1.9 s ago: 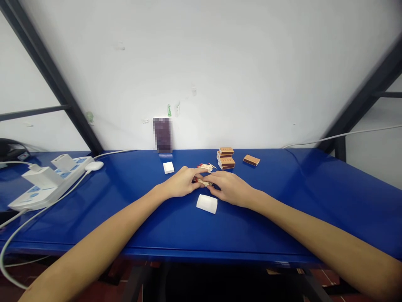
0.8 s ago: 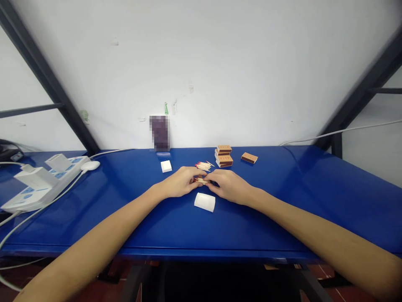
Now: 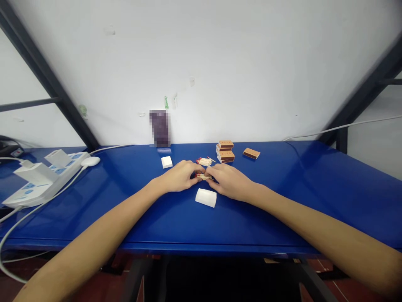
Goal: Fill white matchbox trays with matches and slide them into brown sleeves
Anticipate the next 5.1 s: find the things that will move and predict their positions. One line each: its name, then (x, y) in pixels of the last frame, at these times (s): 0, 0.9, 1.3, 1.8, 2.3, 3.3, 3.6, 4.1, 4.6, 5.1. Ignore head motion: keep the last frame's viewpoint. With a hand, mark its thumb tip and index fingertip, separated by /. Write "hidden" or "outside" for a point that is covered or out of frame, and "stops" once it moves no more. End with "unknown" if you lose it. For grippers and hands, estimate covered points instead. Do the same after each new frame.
bunch of red-tipped matches: (203, 177) (208, 177) (206, 176) (207, 187) (207, 188) (208, 189) (211, 190) (211, 192) stops
left hand: (202, 178)/(205, 178) (204, 201)/(199, 190) (204, 176)/(199, 177) (203, 186)/(201, 180) (202, 192)/(199, 189) (198, 192)/(192, 194) (198, 192)/(196, 195) (203, 188)/(197, 193) (204, 186)/(191, 188) (203, 187)/(192, 190)
right hand: (208, 179)/(209, 180) (208, 178)/(209, 181) (208, 176)/(210, 180) (209, 189)/(213, 193) (210, 189)/(213, 193) (210, 188)/(216, 194) (216, 189)/(221, 190) (216, 200)/(221, 195) (213, 198)/(216, 197) (217, 190)/(218, 196)

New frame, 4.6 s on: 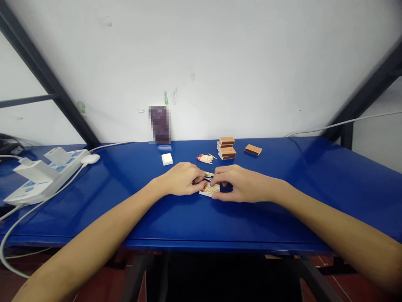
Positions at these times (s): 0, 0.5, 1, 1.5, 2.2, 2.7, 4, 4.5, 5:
left hand: (205, 183)/(192, 185) (204, 184)/(192, 187) (198, 171)/(197, 171) (208, 178)/(208, 174) (207, 176)/(207, 176) (203, 175)/(204, 178) (210, 177)/(199, 185) (208, 176)/(197, 185) (208, 175)/(197, 185)
right hand: (214, 195)/(217, 194) (218, 187)/(219, 193) (218, 175)/(212, 172) (209, 179)/(210, 178) (209, 175)/(209, 178) (210, 175)/(208, 176) (218, 185)/(215, 189) (214, 186)/(213, 192) (212, 188)/(209, 192)

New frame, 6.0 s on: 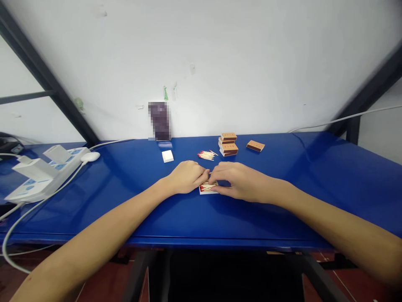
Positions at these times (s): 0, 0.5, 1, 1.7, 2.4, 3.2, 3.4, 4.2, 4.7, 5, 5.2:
white matchbox tray: (209, 189) (209, 189) (208, 189) (209, 187) (210, 185) (210, 179) (210, 179) (208, 174) (208, 171) (207, 170) (204, 169)
bunch of red-tipped matches: (209, 187) (208, 187) (208, 187) (209, 186) (210, 184) (210, 179) (210, 178) (208, 173) (208, 170) (207, 170) (204, 168)
left hand: (209, 172)/(198, 182) (209, 172)/(199, 182) (209, 172)/(200, 183) (205, 166)/(197, 176) (207, 192)/(204, 184) (208, 186)/(204, 174) (209, 185)/(209, 173) (205, 179)/(210, 169) stops
right hand: (211, 190)/(212, 191) (213, 185)/(212, 192) (212, 184)/(212, 188) (217, 173)/(212, 172) (213, 173)/(212, 176) (215, 177)/(219, 180) (213, 176)/(216, 177) (233, 182)/(222, 170) (229, 183)/(218, 176) (230, 184)/(222, 178) (228, 186)/(214, 174)

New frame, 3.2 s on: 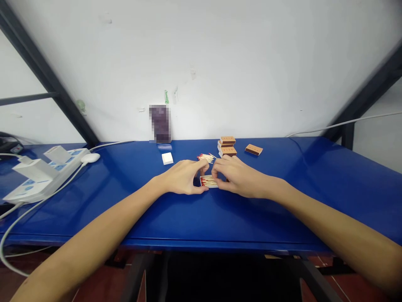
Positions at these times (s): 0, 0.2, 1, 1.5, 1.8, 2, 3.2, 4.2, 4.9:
white matchbox tray: (209, 182) (209, 181) (208, 177) (208, 174) (207, 173) (204, 171) (208, 175) hidden hidden
white matchbox tray: (167, 159) (167, 159) (167, 159) (167, 159) (167, 159) (167, 159) (167, 159) (176, 159) (190, 173)
brown matchbox sleeve: hidden hidden (232, 178) (229, 180) (230, 181) (227, 180) (218, 176) (249, 136) (228, 146)
bunch of red-tipped matches: (209, 181) (209, 180) (208, 176) (208, 173) (207, 172) (204, 171) hidden hidden hidden
left hand: (207, 189)/(204, 177) (208, 187)/(208, 176) (205, 181)/(210, 171) (206, 180)/(209, 171) (204, 179)/(208, 168) (204, 178)/(208, 169) (214, 185)/(220, 160) (184, 158)/(183, 157) (198, 180)/(202, 167)
right hand: (215, 179)/(218, 182) (213, 179)/(215, 180) (232, 185)/(222, 172) (229, 186)/(218, 179) (229, 187)/(221, 181) (228, 189)/(214, 177) (212, 187)/(203, 170) (246, 143)/(246, 131) (233, 151)/(226, 144)

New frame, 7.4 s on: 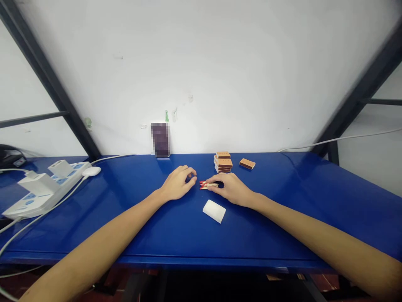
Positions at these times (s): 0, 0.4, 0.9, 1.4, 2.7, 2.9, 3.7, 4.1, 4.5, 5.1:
left hand: (196, 178)/(196, 177) (210, 204)/(207, 199) (209, 200)/(215, 190) (200, 187)/(205, 186) (201, 191)/(209, 191) (201, 191)/(210, 191) (202, 189)/(207, 189) (201, 188)/(207, 189) (200, 189)/(206, 192) (201, 189)/(205, 192)
right hand: (206, 187)/(202, 184) (206, 183)/(202, 182) (208, 185)/(202, 178) (209, 187)/(206, 189) (213, 191)/(210, 191) (213, 191)/(210, 192) (214, 190)/(214, 193) (214, 190)/(211, 194) (213, 189)/(210, 194) (212, 194)/(210, 195)

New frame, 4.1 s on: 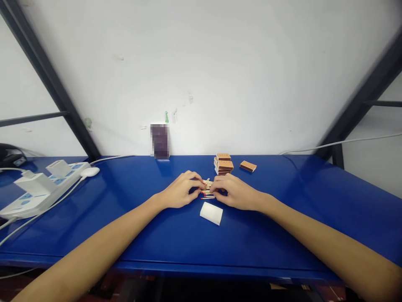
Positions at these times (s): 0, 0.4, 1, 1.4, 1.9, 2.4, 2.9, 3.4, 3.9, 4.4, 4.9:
left hand: (201, 190)/(207, 191) (200, 191)/(206, 194) (200, 192)/(205, 195) (202, 192)/(206, 196) (203, 198)/(206, 195) (205, 198)/(204, 195) (197, 186)/(201, 188) (198, 188)/(202, 189) (195, 186)/(202, 188) (197, 186)/(203, 188) (198, 187)/(204, 190)
right hand: (214, 192)/(211, 197) (213, 192)/(210, 196) (212, 197)/(210, 197) (213, 197)/(210, 197) (212, 193)/(210, 198) (208, 199)/(211, 199) (212, 199)/(212, 201) (214, 188)/(210, 191) stops

